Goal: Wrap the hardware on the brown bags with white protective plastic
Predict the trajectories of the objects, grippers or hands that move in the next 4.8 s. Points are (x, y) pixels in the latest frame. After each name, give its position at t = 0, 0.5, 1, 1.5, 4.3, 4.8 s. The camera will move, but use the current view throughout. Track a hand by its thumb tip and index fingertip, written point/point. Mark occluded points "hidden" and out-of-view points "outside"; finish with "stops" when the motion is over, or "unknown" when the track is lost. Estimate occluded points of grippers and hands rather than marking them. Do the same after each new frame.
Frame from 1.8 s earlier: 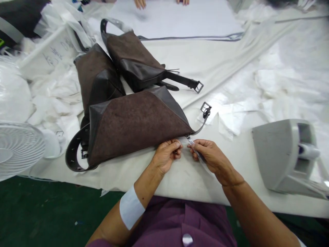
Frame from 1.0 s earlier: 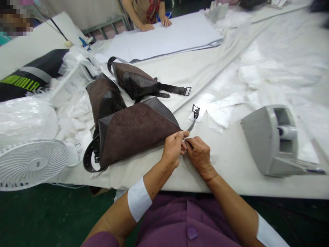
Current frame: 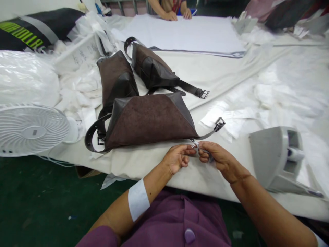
left hand: (189, 146)/(193, 148) (192, 148)/(186, 151) (193, 147)/(188, 150) (195, 150)/(201, 146) (167, 228)/(178, 191) (105, 111)/(125, 102)
right hand: (197, 146)/(198, 149) (196, 147)/(197, 151) (197, 146)/(196, 149) (202, 151)/(200, 154) (177, 177)/(170, 164) unknown

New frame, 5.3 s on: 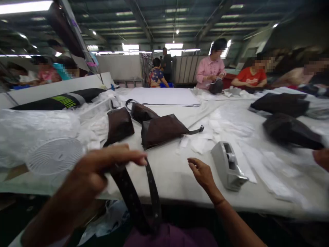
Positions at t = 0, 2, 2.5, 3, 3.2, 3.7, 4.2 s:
long translucent plastic sleeve: hidden hidden hidden (274, 173) (287, 179) (288, 172) (290, 159)

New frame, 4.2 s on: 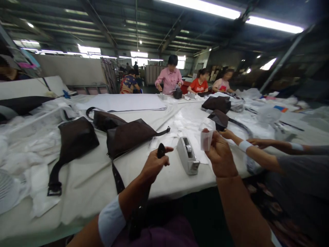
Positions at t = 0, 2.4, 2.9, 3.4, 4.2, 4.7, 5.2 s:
long translucent plastic sleeve: (207, 141) (164, 182) (175, 180) (178, 188) (185, 206) (207, 218) (216, 232)
left hand: (169, 158)/(172, 149) (171, 177)/(164, 180) (171, 173)/(168, 177) (168, 176)/(170, 179) (176, 194)/(192, 179) (171, 200)/(178, 193) (195, 225)/(203, 197)

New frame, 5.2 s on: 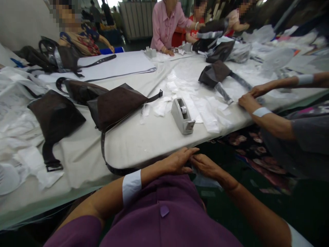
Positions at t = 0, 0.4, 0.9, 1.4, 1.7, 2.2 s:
brown suede and leather bag: (116, 105) (116, 105) (116, 105) (115, 108) (120, 110) (122, 114)
long translucent plastic sleeve: (208, 176) (213, 183) (201, 178) (189, 177) (185, 166) (168, 155)
left hand: (190, 172)/(197, 151) (167, 154)/(172, 151) (179, 165)/(180, 156) (174, 157)/(172, 154) (149, 145)/(148, 141) (145, 141)/(144, 140)

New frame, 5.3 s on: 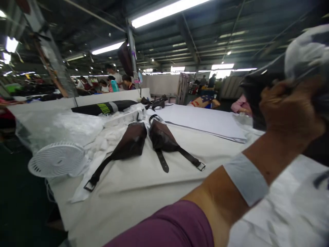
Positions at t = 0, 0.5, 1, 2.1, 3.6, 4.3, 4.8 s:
brown suede and leather bag: (162, 137) (162, 137) (155, 142) (161, 186) stops

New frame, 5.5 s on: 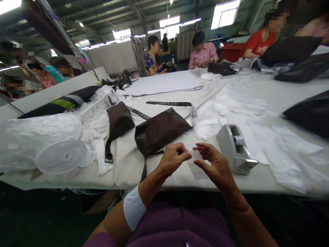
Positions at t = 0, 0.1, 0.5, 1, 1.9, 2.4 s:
small translucent plastic sleeve: (198, 165) (192, 164) (185, 170) (177, 186) (173, 169) (170, 170)
left hand: (192, 155)/(186, 156) (191, 157)/(185, 158) (190, 162)/(184, 161) (154, 158)/(151, 158) (158, 147)/(158, 149) (156, 152)/(156, 153)
right hand: (195, 158)/(198, 145) (196, 159)/(197, 146) (192, 161)/(189, 159) (176, 165)/(179, 171) (170, 154)/(168, 157) (165, 155)/(165, 157)

